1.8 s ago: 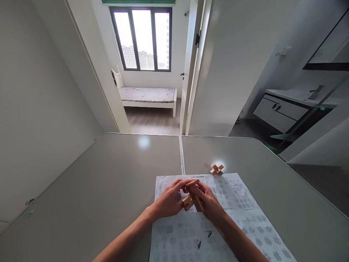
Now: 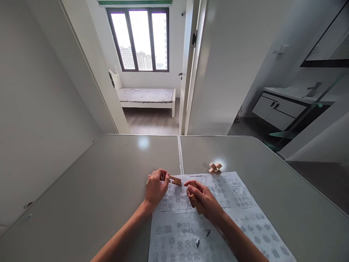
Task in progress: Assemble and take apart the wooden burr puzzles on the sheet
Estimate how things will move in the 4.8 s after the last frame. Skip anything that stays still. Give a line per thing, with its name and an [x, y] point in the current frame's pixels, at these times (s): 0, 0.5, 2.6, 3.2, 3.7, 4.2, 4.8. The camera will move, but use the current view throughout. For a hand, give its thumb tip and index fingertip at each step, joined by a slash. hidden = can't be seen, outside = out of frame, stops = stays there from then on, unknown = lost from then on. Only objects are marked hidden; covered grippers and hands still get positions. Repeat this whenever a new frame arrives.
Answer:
flat wooden piece with side notch: hidden hidden [189, 197] [188, 196] [188, 196] [187, 193] [185, 187]
flat wooden piece with closed slot: [196, 203] [196, 203] [194, 189] hidden hidden [193, 185] [191, 182]
left hand: [167, 174]/[167, 178] [169, 178]/[171, 178] [191, 204]/[185, 206] [191, 203]/[184, 207] [191, 203]/[184, 206] [186, 198]/[183, 204] [184, 194]/[183, 203]
right hand: [189, 186]/[185, 187] [189, 185]/[185, 187] [191, 185]/[184, 179] [189, 186]/[181, 181] [188, 187]/[182, 179] [190, 185]/[182, 176] [190, 186]/[187, 171]

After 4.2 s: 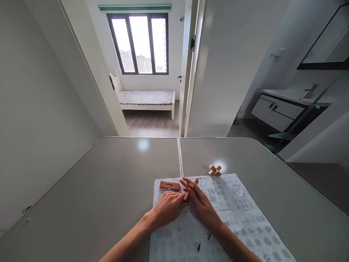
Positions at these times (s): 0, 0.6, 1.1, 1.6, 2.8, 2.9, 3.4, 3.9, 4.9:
flat wooden piece with side notch: [187, 196] [185, 190] [188, 189] [190, 189] [184, 188] stops
flat wooden piece with closed slot: [193, 187] [191, 185] [190, 186] hidden [186, 193] [186, 193] [189, 195] stops
left hand: [187, 200]/[183, 207] [184, 196]/[183, 206] [186, 199]/[187, 205] [186, 198]/[188, 203] [180, 188]/[176, 205] [180, 187]/[177, 206] [182, 189]/[177, 205] [182, 189]/[177, 204] [182, 190]/[178, 207]
right hand: [190, 188]/[182, 179] [190, 189]/[187, 173] [190, 190]/[185, 175] [188, 190]/[183, 176] [193, 183]/[189, 180] [190, 186]/[187, 182] [184, 191]/[185, 194] [186, 189]/[185, 191] [191, 185]/[188, 189]

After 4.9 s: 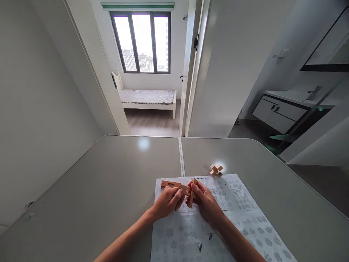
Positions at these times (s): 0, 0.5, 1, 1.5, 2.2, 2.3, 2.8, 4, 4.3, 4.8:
flat wooden piece with side notch: [185, 188] [186, 188] [186, 187] [187, 187] [187, 186] [187, 186] [183, 187] [187, 195] [186, 196] [182, 192]
flat wooden piece with closed slot: [192, 194] [190, 189] [198, 190] [200, 188] [200, 188] [201, 187] [198, 190] [194, 190] [195, 190] [190, 196]
left hand: [183, 189]/[179, 206] [180, 183]/[177, 202] [179, 182]/[176, 202] [180, 183]/[177, 202] [180, 182]/[176, 202] [180, 182]/[176, 203] [180, 186]/[171, 198] [185, 198]/[189, 200] [184, 198]/[181, 201] [182, 194]/[182, 193]
right hand: [193, 184]/[190, 188] [200, 185]/[190, 182] [200, 185]/[195, 182] [201, 181]/[195, 181] [202, 180]/[197, 180] [202, 180]/[197, 180] [197, 180]/[195, 187] [192, 184]/[190, 187] [193, 183]/[191, 182] [190, 186]/[190, 182]

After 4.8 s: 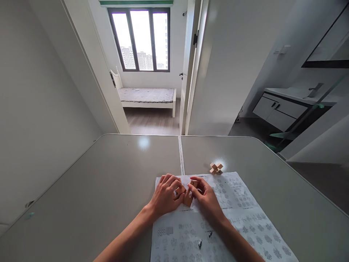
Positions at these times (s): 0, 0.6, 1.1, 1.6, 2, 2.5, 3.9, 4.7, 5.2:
flat wooden piece with closed slot: [190, 194] [183, 196] [182, 192] hidden hidden hidden hidden hidden hidden
small light wooden burr puzzle: [216, 169] [216, 169] [216, 169] [216, 169] [216, 169] [217, 168] [208, 171] [187, 188] [184, 190]
left hand: [182, 193]/[181, 191] [185, 199]/[185, 193] [181, 196]/[186, 192] [176, 196]/[185, 191] [180, 193]/[186, 192] [180, 191]/[187, 192] [181, 192]/[187, 193] [186, 193]/[186, 185] [185, 193]/[183, 192]
right hand: [189, 184]/[190, 180] [188, 187]/[186, 183] [189, 188]/[187, 185] [195, 183]/[201, 171] [201, 178]/[211, 169] [213, 173]/[221, 170] [212, 176]/[212, 169] [197, 193]/[192, 188] [195, 194]/[188, 190]

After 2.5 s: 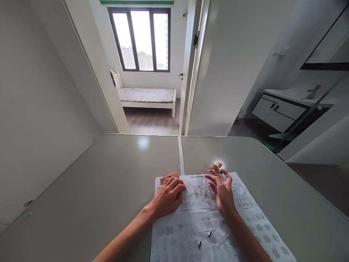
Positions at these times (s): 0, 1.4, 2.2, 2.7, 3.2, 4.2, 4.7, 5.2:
small light wooden burr puzzle: [216, 168] [208, 171] [187, 188] [185, 190] [185, 189] [186, 189] [185, 193] [184, 192]
left hand: [180, 191]/[187, 192] [181, 192]/[187, 193] [186, 193]/[186, 185] [185, 193]/[183, 192] [184, 193]/[181, 192] [187, 202]/[184, 183] [190, 203]/[185, 184] [190, 204]/[185, 182]
right hand: [213, 173]/[221, 170] [212, 176]/[212, 169] [197, 193]/[192, 188] [195, 194]/[188, 190] [191, 188]/[188, 187] [191, 187]/[191, 188] [190, 188]/[189, 190] [189, 188]/[187, 193]

